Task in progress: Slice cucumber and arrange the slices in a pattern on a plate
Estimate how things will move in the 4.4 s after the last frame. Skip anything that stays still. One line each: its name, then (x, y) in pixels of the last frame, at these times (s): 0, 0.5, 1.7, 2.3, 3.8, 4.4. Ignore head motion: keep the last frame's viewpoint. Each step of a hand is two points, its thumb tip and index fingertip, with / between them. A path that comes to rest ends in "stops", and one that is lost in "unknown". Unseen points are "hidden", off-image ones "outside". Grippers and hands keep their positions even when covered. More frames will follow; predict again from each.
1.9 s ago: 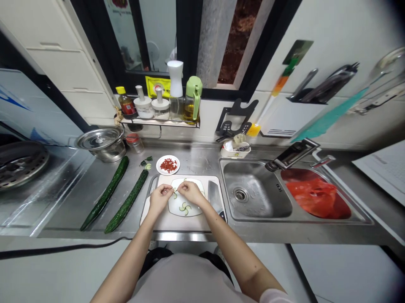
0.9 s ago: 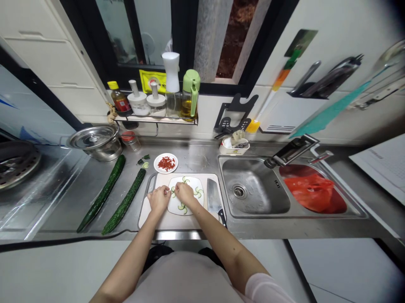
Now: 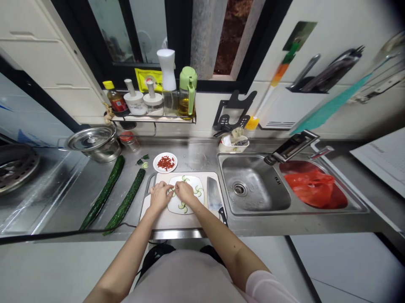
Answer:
left hand: (172, 191)/(174, 188) (172, 191)/(173, 188) (170, 190)/(171, 187) (169, 191)/(172, 188) (169, 198)/(169, 197) (173, 196)/(173, 194)
right hand: (176, 188)/(175, 188) (175, 188)/(175, 188) (179, 187)/(178, 188) (182, 192)/(180, 191) (172, 158)/(171, 160) (179, 160)/(177, 161)

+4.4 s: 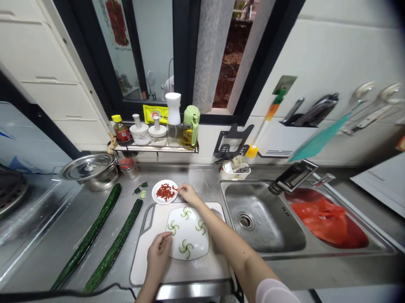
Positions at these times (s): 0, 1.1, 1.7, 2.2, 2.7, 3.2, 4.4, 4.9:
red chili piece: (178, 190) (186, 213) stops
left hand: (172, 236)/(172, 233) (165, 243)/(165, 236) (165, 244)/(166, 237) (165, 246)/(165, 238) (165, 247)/(166, 240) (166, 245)/(166, 238) (164, 240)/(162, 236) (164, 239)/(163, 235)
right hand: (179, 189)/(177, 190) (188, 213)/(186, 213) (189, 213)/(186, 213) (187, 212)/(186, 212) (187, 211)/(186, 212) (181, 191)/(179, 191) (171, 186)/(170, 186) (172, 185)/(170, 186)

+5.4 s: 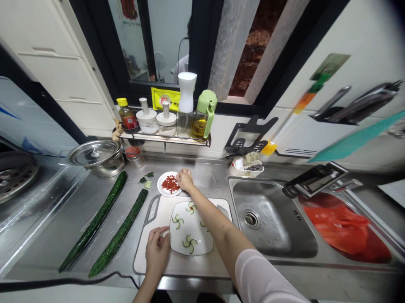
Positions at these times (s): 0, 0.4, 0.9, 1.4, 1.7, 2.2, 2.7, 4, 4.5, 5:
red chili piece: (177, 178) (180, 184) (189, 202) (207, 219) (206, 224) stops
left hand: (170, 232)/(168, 228) (173, 206)/(173, 204) (188, 203)/(186, 203) (199, 215)/(197, 217) (204, 220)/(203, 221) (203, 220)/(201, 219) (202, 222)/(202, 221) (203, 222)/(202, 222) (195, 225)/(195, 225) (188, 228)/(187, 226)
right hand: (179, 178)/(177, 180) (179, 183)/(179, 184) (190, 199)/(189, 201) (207, 215)/(206, 216) (208, 220)/(207, 220) (210, 221)/(208, 223) (209, 223)/(207, 226) (209, 223)/(208, 221) (209, 205)/(207, 203) (184, 182)/(181, 182)

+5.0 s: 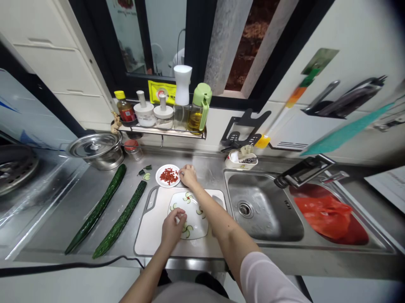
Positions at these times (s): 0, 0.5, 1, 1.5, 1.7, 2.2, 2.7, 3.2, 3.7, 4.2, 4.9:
red chili piece: hidden hidden (175, 172) (182, 184) (186, 198) (186, 227) stops
left hand: (185, 214)/(184, 213) (181, 214)/(180, 213) (178, 214)/(177, 213) (180, 212)/(179, 211) (176, 213)/(175, 211) (178, 224)/(178, 222) (182, 226)/(181, 226) (183, 226)/(181, 226) (182, 225)/(181, 225) (182, 226)/(181, 225) (179, 222)/(179, 221)
right hand: (181, 174)/(178, 174) (175, 170)/(173, 171) (176, 169)/(175, 170) (182, 182)/(182, 183) (186, 196)/(186, 196) (186, 226)/(186, 227) (186, 228)/(186, 229) (187, 227)/(186, 228) (188, 225)/(188, 225) (186, 226)/(187, 227) (183, 192)/(182, 193)

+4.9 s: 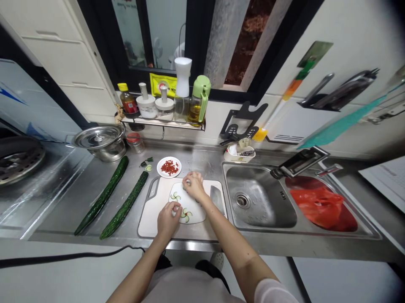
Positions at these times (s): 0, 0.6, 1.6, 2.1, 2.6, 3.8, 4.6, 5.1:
red chili piece: hidden hidden (177, 166) (183, 176) (178, 196) (176, 197) stops
left hand: (179, 207)/(180, 207) (177, 208)/(177, 207) (175, 205)/(176, 204) (175, 201)/(175, 200) (169, 196)/(168, 195) (173, 196)/(172, 195) (172, 196)/(172, 194) (164, 200)/(163, 197)
right hand: (184, 181)/(183, 182) (177, 167)/(175, 168) (178, 165)/(177, 167) (184, 176)/(182, 177) (178, 195)/(177, 196) (177, 196)/(176, 197) (178, 195)/(177, 195) (212, 196)/(210, 191)

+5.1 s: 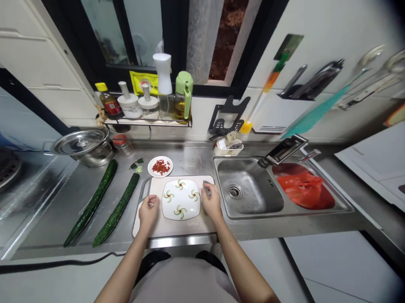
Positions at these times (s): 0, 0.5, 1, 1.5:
left hand: (157, 199)/(156, 196) (164, 210)/(163, 205) (165, 210)/(162, 204) (160, 219)/(155, 206)
right hand: (204, 190)/(202, 185) (199, 211)/(198, 205) (199, 211)/(201, 207) (202, 214)/(203, 209)

